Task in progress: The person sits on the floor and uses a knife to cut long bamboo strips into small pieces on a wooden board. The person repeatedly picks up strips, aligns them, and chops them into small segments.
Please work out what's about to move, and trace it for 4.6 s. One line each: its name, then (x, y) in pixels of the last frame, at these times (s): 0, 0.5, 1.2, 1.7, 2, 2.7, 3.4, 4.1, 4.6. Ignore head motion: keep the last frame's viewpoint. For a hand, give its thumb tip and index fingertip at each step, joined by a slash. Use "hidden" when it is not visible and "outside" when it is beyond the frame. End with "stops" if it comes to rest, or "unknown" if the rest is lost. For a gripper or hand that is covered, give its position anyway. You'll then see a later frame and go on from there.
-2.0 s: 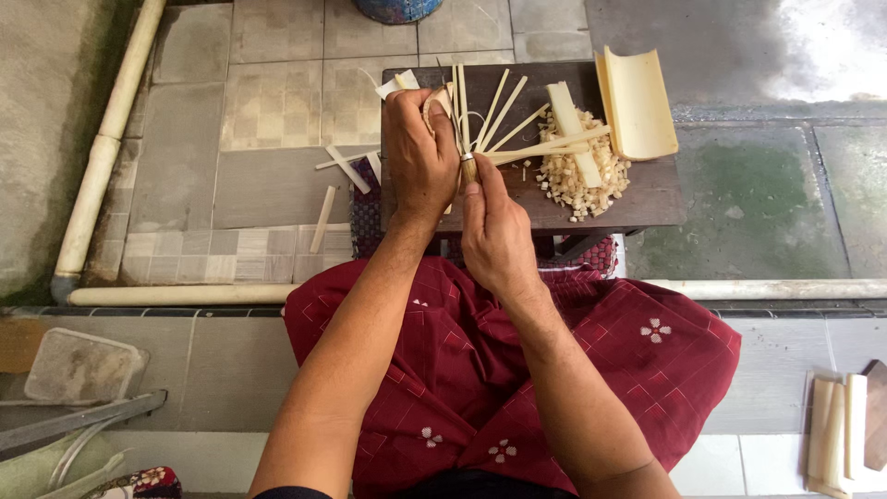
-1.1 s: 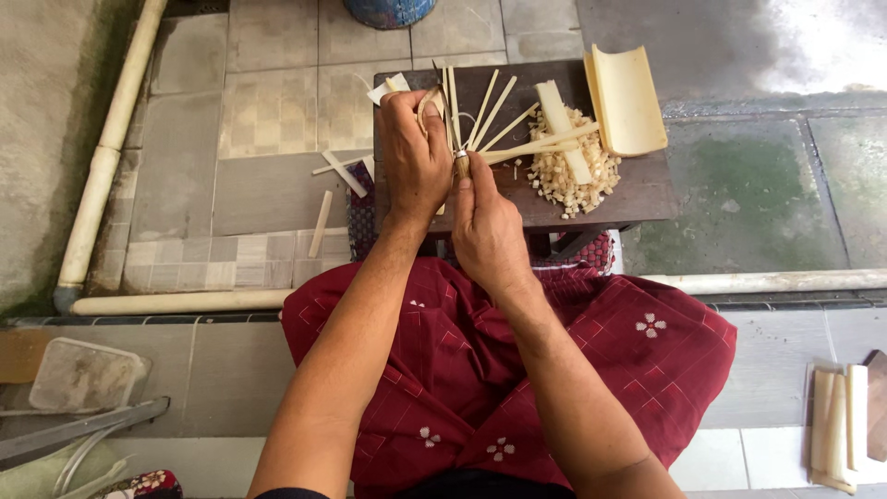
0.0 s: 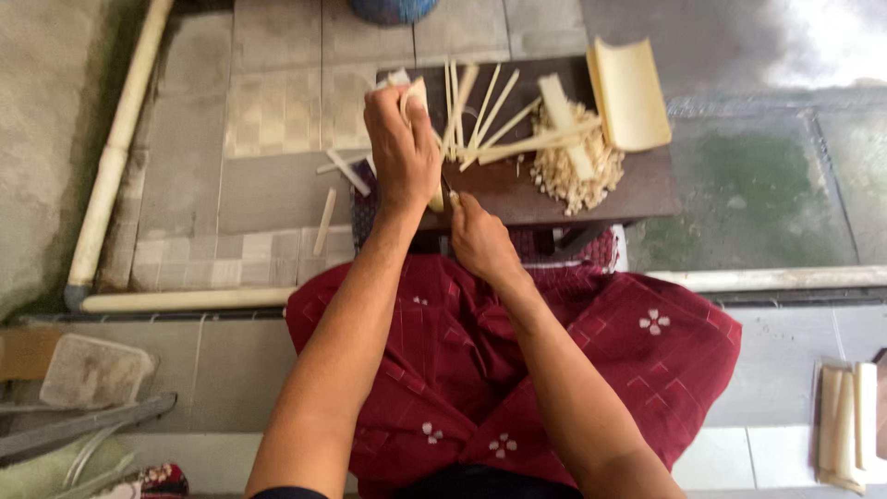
knife with wooden handle: (450, 190) (450, 137) (450, 139) (459, 133) (459, 148) (443, 168) (475, 151) (467, 164) (487, 113)
curved bamboo section: (420, 122) (425, 119) (428, 122) (436, 121) (436, 122) (419, 138) (409, 145) (396, 146) (395, 150)
thin bamboo strip: hidden hidden hidden hidden hidden hidden (462, 173) (469, 178) (503, 173)
left hand: (413, 101)/(408, 95) (420, 102)/(412, 99) (424, 100)/(417, 100) (440, 105)/(430, 102) (434, 103)/(430, 100) (406, 105)/(400, 103) (400, 117)/(386, 110) (368, 108)/(367, 102) (367, 108)/(370, 111)
right hand: (457, 205)/(462, 196) (465, 169)/(467, 141) (454, 170)/(462, 138) (465, 163)/(468, 141) (463, 182)/(467, 155) (451, 194)/(453, 183) (478, 177)/(496, 170) (489, 193)/(498, 186) (497, 141)/(502, 147)

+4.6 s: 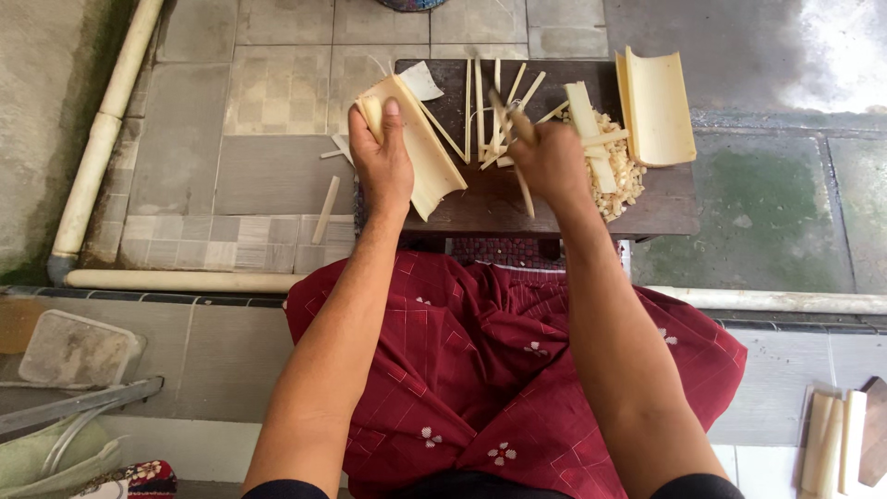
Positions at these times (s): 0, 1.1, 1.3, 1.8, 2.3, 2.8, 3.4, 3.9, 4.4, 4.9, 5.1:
knife with wooden handle: (510, 114) (475, 118) (474, 120) (472, 116) (460, 185) (490, 170) (508, 124) (635, 101) (683, 99) (577, 104) (549, 108)
curved bamboo section: (414, 147) (450, 122) (450, 123) (451, 119) (445, 120) (420, 123) (443, 142) (607, 113) (663, 97) (671, 104) (671, 104)
thin bamboo strip: (521, 177) (519, 119) stops
thin bamboo strip: hidden hidden hidden hidden hidden (483, 184) (510, 189) (526, 184) stops
left hand: (389, 101)/(391, 103) (450, 108)/(437, 109) (451, 106)/(443, 100) (449, 103)/(445, 96) (433, 103)/(433, 94) (402, 99)/(396, 86) (404, 97)/(408, 96) (575, 61)/(573, 66) (648, 112)/(638, 96) (527, 106)/(518, 106) (466, 115)/(432, 115)
right hand: (518, 144)/(522, 150) (475, 149)/(491, 116) (477, 153)/(488, 123) (471, 148)/(484, 117) (457, 199)/(468, 187) (489, 203)/(504, 192) (504, 162)/(515, 165) (626, 139)/(636, 143) (667, 131)/(685, 127) (575, 138)/(588, 147) (552, 135)/(560, 155)

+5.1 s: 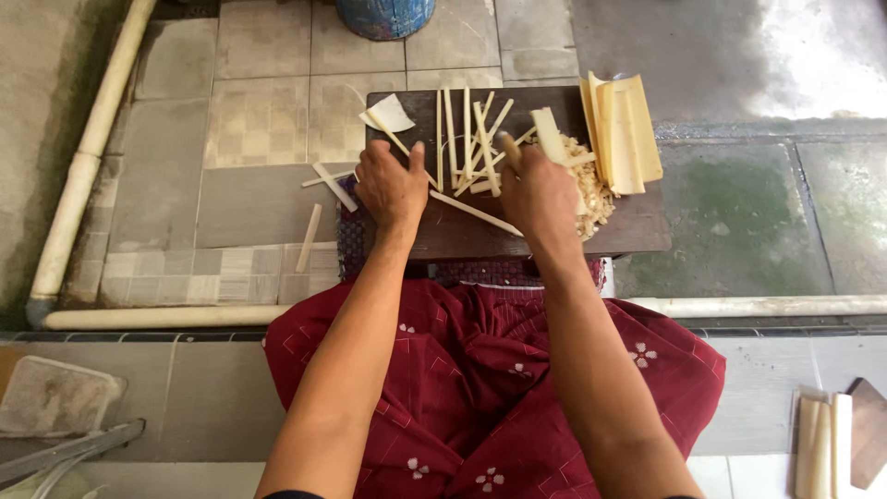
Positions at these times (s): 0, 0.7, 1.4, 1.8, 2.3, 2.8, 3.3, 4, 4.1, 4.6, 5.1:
knife with wooden handle: (502, 134) (493, 139) (546, 143) (556, 136) (583, 122) (488, 190) (514, 182) (505, 121) (510, 116) (497, 121) (539, 116)
wide flat bamboo slat: (554, 146) (554, 146) (533, 146) (544, 148) (565, 142) stops
bunch of thin bamboo strips: (468, 139) (453, 137) (461, 134) (466, 129) (456, 122) (439, 115) (418, 123) (430, 100) (434, 93) (448, 122) (447, 118)
thin bamboo strip: (475, 212) (475, 212) (475, 212) (475, 212) (475, 212) (460, 220) (482, 186) hidden hidden hidden hidden
left hand: (422, 146)/(389, 148) (434, 158)/(418, 136) (506, 186)/(438, 125) (485, 171)/(439, 121) (464, 158)/(430, 121) (448, 153)/(427, 134) (436, 145)/(418, 132) (465, 124)/(449, 117) (469, 121)/(453, 110) (474, 135)/(468, 124) (455, 139)/(433, 113)
right hand: (507, 161)/(517, 179) (489, 170)/(500, 183) (549, 177)/(565, 177) (564, 176)/(573, 175) (587, 161)/(596, 165) (493, 231)/(509, 223) (520, 222)/(524, 220) (481, 155)/(480, 158) (482, 148)/(482, 149) (477, 163)/(477, 132) (505, 150)/(510, 131)

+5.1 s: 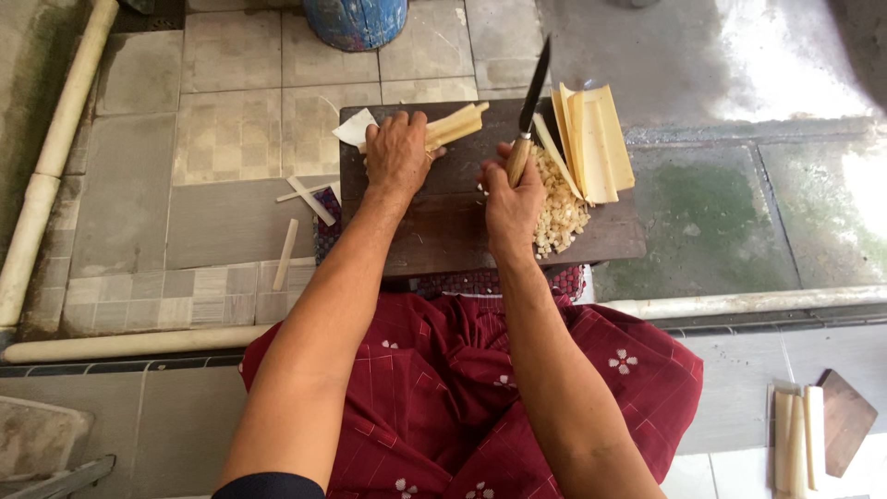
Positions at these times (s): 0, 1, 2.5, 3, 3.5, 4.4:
knife with wooden handle: (525, 132) (512, 144) (466, 220) (484, 215) (474, 196) (507, 215)
left hand: (442, 154)/(420, 127) (441, 151)/(435, 149) (456, 209)/(454, 204) (457, 206)/(453, 202) (479, 188)/(461, 199) (442, 129)/(444, 155)
right hand: (492, 166)/(497, 147) (487, 179)/(491, 162) (467, 243)/(476, 222) (483, 228)/(489, 212) (479, 212)/(469, 199) (507, 230)/(503, 217)

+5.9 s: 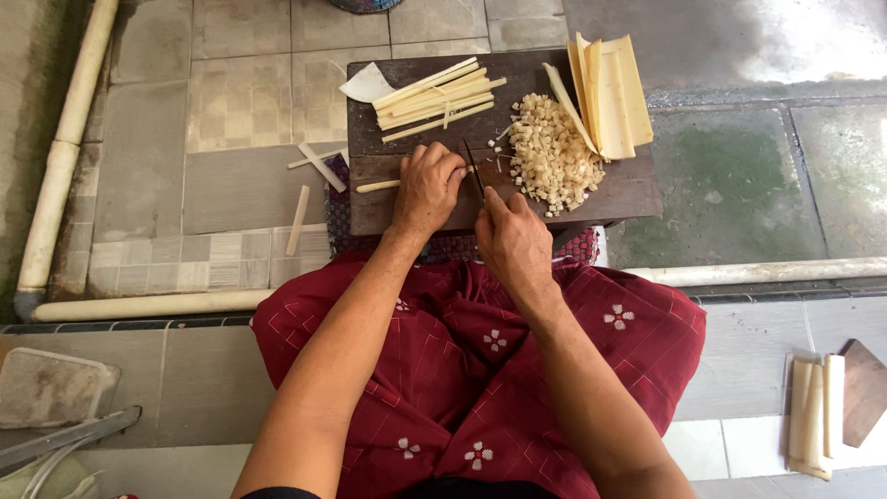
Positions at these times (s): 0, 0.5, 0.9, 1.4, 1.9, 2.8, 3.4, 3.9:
knife with wooden handle: (481, 190) (473, 165) (471, 177) (461, 164) (465, 183) (467, 187) (474, 168) (468, 191)
right hand: (482, 211)/(490, 187) (476, 196)/(483, 169) (476, 208)/(481, 183) (468, 195)/(470, 166) (471, 210)/(474, 185) (473, 213)/(476, 189) (477, 188)/(480, 166) (474, 220)/(477, 193)

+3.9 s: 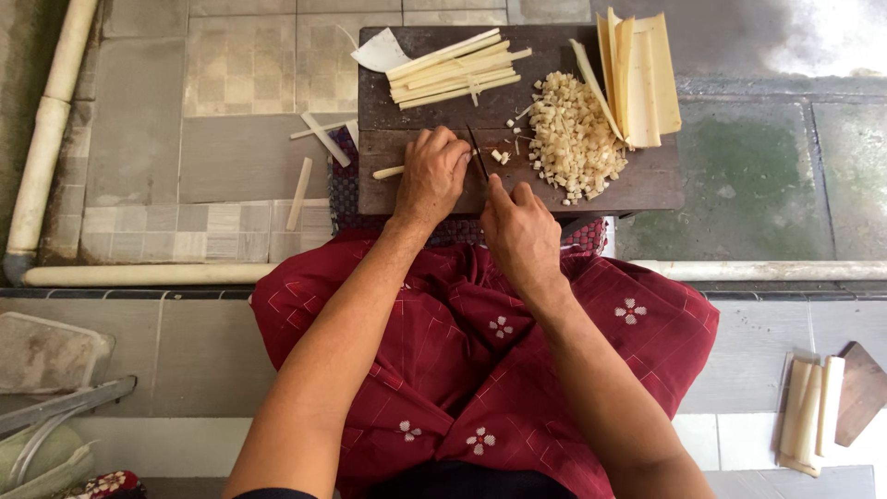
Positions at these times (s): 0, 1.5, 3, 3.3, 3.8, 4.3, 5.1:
knife with wooden handle: (485, 173) (479, 162) (468, 155) (486, 156) (474, 183) (485, 156) (464, 147)
right hand: (490, 204)/(494, 176) (483, 188)/(487, 161) (474, 189)/(475, 158) (488, 183)/(491, 157) (480, 214)/(483, 183) (488, 185)/(491, 160) (468, 180)/(472, 145)

